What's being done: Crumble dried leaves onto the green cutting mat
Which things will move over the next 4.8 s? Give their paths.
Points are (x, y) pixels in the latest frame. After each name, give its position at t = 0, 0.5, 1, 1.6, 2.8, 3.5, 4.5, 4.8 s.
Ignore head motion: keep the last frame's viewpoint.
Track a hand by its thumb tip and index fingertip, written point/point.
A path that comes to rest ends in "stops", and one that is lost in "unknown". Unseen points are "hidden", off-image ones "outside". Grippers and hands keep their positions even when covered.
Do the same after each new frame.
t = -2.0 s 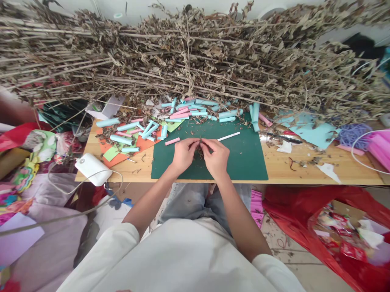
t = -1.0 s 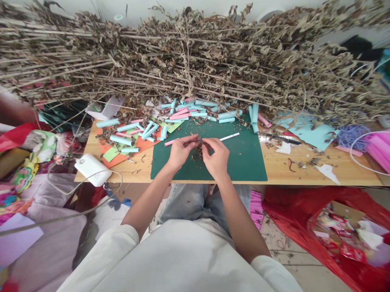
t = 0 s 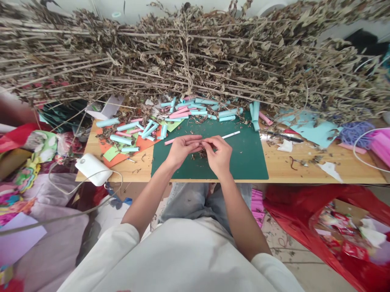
left hand: (202, 144)/(202, 138) (203, 142)/(206, 142) (203, 140)/(207, 140) (200, 140)/(199, 143) (193, 156)/(192, 145) (192, 136)/(197, 132) (201, 122)/(204, 122) (198, 125)/(204, 119)
right hand: (205, 142)/(201, 142) (205, 141)/(204, 143) (208, 139)/(206, 141) (206, 142)/(202, 140) (202, 144)/(200, 145) (214, 145)/(208, 140) (214, 126)/(212, 119) (210, 123)/(206, 119)

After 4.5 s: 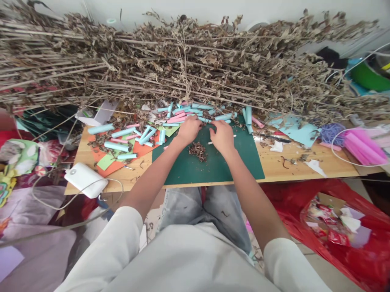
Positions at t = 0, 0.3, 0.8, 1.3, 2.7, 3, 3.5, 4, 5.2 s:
pinch of dried brown leaves: (205, 123) (202, 125) (198, 127) (197, 125) (201, 123) (201, 131) (201, 134) (192, 133) (199, 138)
left hand: (199, 126)/(201, 127) (196, 129)/(202, 124) (190, 128)/(198, 124) unknown
right hand: (212, 129)/(209, 123) (207, 127)/(203, 123) (206, 126)/(200, 124) (201, 127)/(197, 126) (204, 126)/(202, 124) (205, 136)/(201, 131) (205, 140)/(204, 129) (220, 147)/(217, 148) (202, 138)/(198, 138)

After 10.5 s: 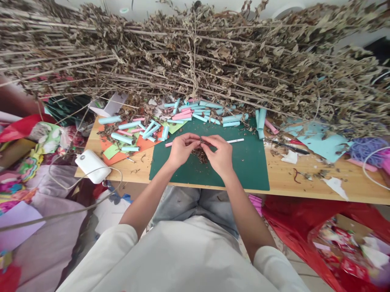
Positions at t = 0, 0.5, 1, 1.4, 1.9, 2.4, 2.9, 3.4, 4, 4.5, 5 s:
left hand: (202, 142)/(200, 139) (203, 144)/(202, 143) (200, 142)/(198, 139) (200, 145)/(203, 139) (204, 142)/(201, 141) (203, 145)/(205, 145) (199, 143)/(201, 139) (201, 145)/(204, 145) (199, 142)/(202, 146) (199, 141)/(202, 144) (200, 144)/(205, 143)

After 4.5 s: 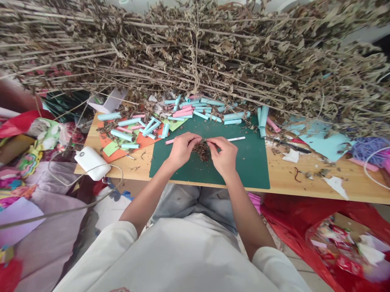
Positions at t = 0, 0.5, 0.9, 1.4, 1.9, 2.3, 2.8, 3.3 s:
left hand: (199, 139)/(202, 141) (201, 142)/(205, 141) (200, 142)/(206, 141) (202, 141)/(204, 138) (202, 141)/(204, 139) (180, 135)/(188, 134) (182, 141)/(188, 141) (184, 138)/(190, 137)
right hand: (210, 142)/(205, 143) (207, 143)/(202, 142) (209, 144)/(204, 144) (207, 144)/(203, 137) (207, 144)/(206, 146) (195, 150)/(196, 137) (200, 149)/(199, 144) (208, 141)/(205, 140)

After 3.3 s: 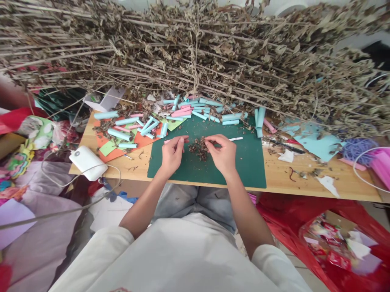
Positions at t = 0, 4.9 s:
left hand: (183, 138)/(189, 137) (186, 119)/(202, 108)
right hand: (207, 141)/(203, 140) (203, 125)/(217, 96)

